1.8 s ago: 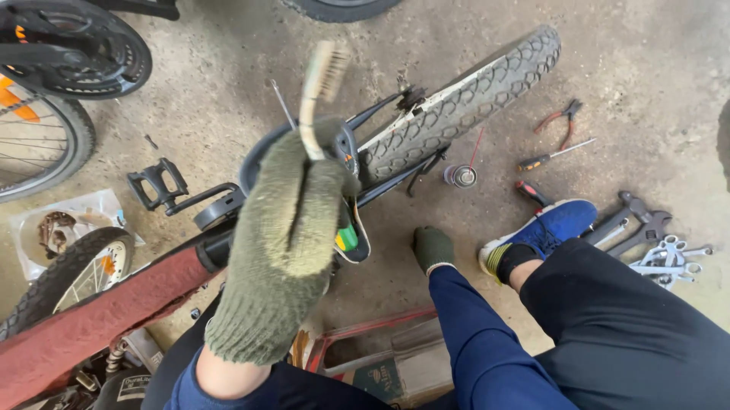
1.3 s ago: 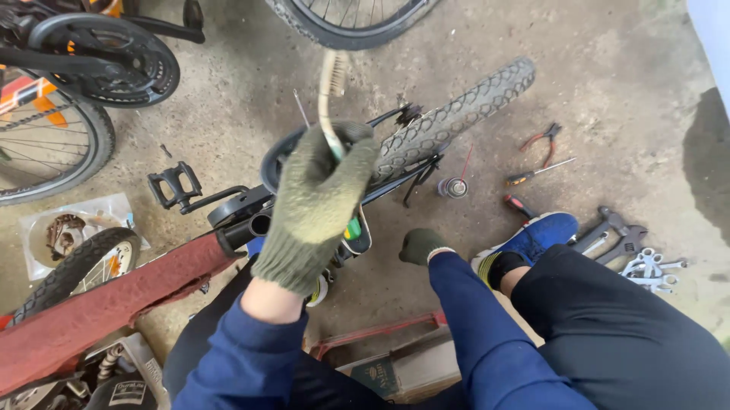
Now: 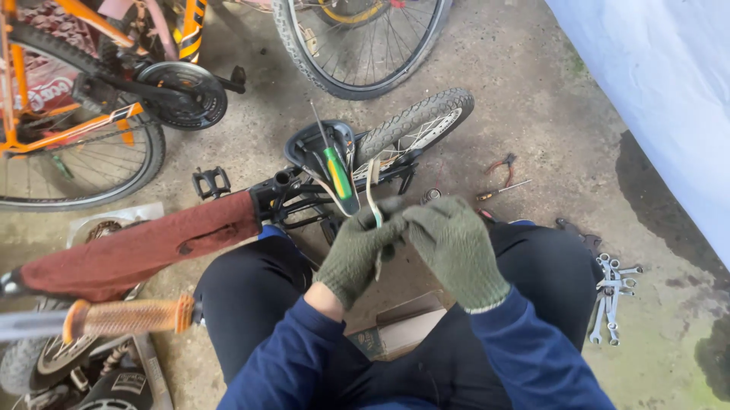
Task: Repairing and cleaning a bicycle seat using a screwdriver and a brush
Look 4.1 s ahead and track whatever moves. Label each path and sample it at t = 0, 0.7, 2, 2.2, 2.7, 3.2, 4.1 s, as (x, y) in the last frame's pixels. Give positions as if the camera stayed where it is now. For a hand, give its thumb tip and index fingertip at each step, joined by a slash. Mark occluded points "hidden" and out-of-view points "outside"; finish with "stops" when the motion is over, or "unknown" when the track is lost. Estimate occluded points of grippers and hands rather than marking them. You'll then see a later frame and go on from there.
white and teal toothbrush: (378, 219) (373, 256) (381, 277) (377, 280) (402, 275) (404, 280) (410, 284)
left hand: (410, 224)/(403, 205) (400, 264)/(397, 248) (372, 244)/(364, 219) (340, 231)/(333, 204) (382, 256)/(384, 230) (379, 259)/(383, 231) (371, 261)/(379, 233)
right hand: (407, 223)/(409, 211) (405, 276)/(403, 251) (398, 296)/(387, 269) (403, 300)/(388, 279) (407, 303)/(402, 264) (409, 309)/(405, 272) (414, 320)/(411, 281)

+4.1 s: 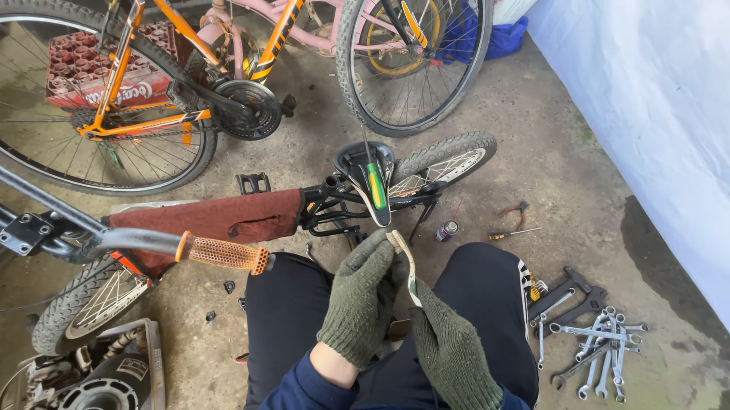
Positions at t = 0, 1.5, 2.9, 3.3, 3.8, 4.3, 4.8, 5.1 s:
white and teal toothbrush: (412, 286) (420, 281) (427, 281) (419, 281) (420, 281) (416, 286) (420, 290) (420, 291)
left hand: (384, 249)/(393, 232) (387, 241)/(392, 222) (406, 253)/(414, 243) (399, 258)/(412, 251) (401, 261)/(412, 251) (388, 253)/(399, 239) (397, 261)/(406, 244) (397, 266)/(398, 239)
right hand: (412, 320)/(413, 282) (414, 315)/(429, 276) (420, 316)/(433, 278) (416, 317)/(425, 279) (415, 317)/(424, 278) (413, 319)/(419, 284) (414, 322)/(423, 287) (418, 324)/(423, 290)

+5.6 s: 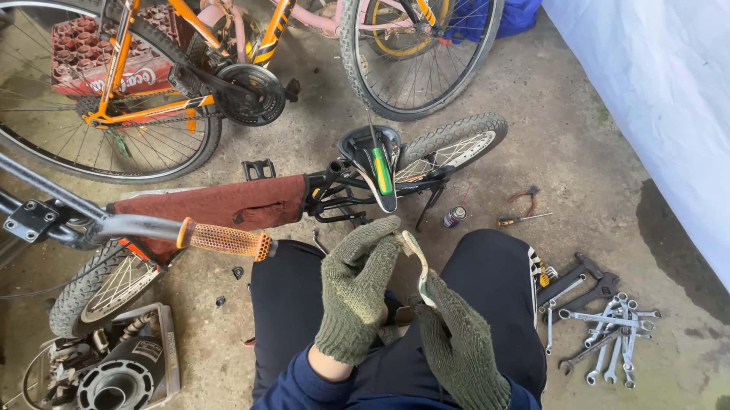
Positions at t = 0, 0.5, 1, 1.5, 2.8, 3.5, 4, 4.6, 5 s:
left hand: (393, 250)/(396, 225) (400, 254)/(405, 226) (400, 250)/(411, 234) (402, 251)/(410, 236) (398, 248)/(405, 231) (406, 252)/(416, 239) (396, 246)/(402, 229) (397, 241)/(403, 227) (403, 245)/(411, 230)

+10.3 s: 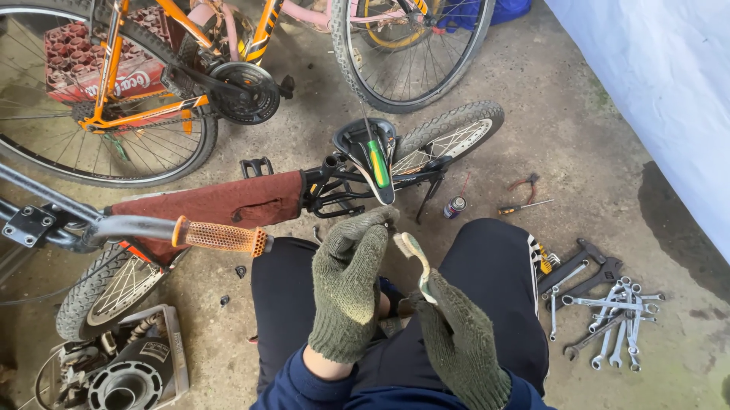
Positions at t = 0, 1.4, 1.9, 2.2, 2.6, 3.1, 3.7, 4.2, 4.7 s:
white and teal toothbrush: (424, 279) (432, 262) (435, 261) (428, 268) (422, 271) stops
small dark metal nut: (388, 224) (398, 235) (393, 235) hidden hidden hidden hidden hidden hidden
left hand: (377, 237)/(389, 221) (395, 251)/(363, 203) (390, 250)/(371, 200) (396, 247)/(375, 203) (390, 253)/(368, 212) (409, 253)/(391, 221) (392, 239)/(382, 207) (392, 247)/(388, 221) (399, 253)/(402, 219)
right hand: (418, 311)/(426, 279) (434, 294)/(436, 262) (439, 291)/(439, 257) (430, 297)/(431, 264) (427, 304)/(425, 269) (427, 305)/(428, 264) (421, 305)/(424, 268) (421, 304)/(421, 267) (422, 306)/(429, 267)

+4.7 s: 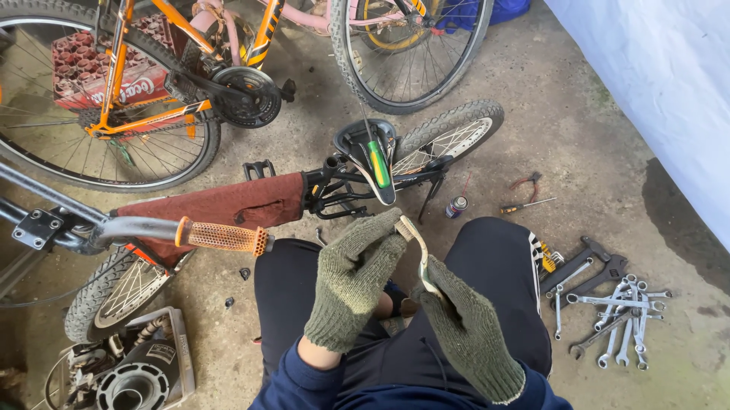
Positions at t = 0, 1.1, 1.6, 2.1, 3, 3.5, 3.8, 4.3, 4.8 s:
white and teal toothbrush: (423, 270) (422, 277) (419, 280) (432, 268) (419, 265) (407, 276) (418, 268) (438, 260) (430, 229)
left hand: (399, 251)/(402, 218) (397, 255)/(395, 223) (388, 245)/(391, 227) (370, 231)/(381, 213) (399, 242)/(413, 229) (380, 234)/(391, 221) (392, 228)/(406, 217) (416, 217)/(430, 210) (408, 193)/(415, 184)
right hand: (423, 305)/(430, 265) (427, 316)/(425, 269) (426, 317)/(424, 274) (427, 303)/(437, 260) (419, 306)/(424, 262) (408, 311)/(414, 269) (419, 304)/(424, 264) (429, 293)/(441, 256) (437, 262)/(434, 224)

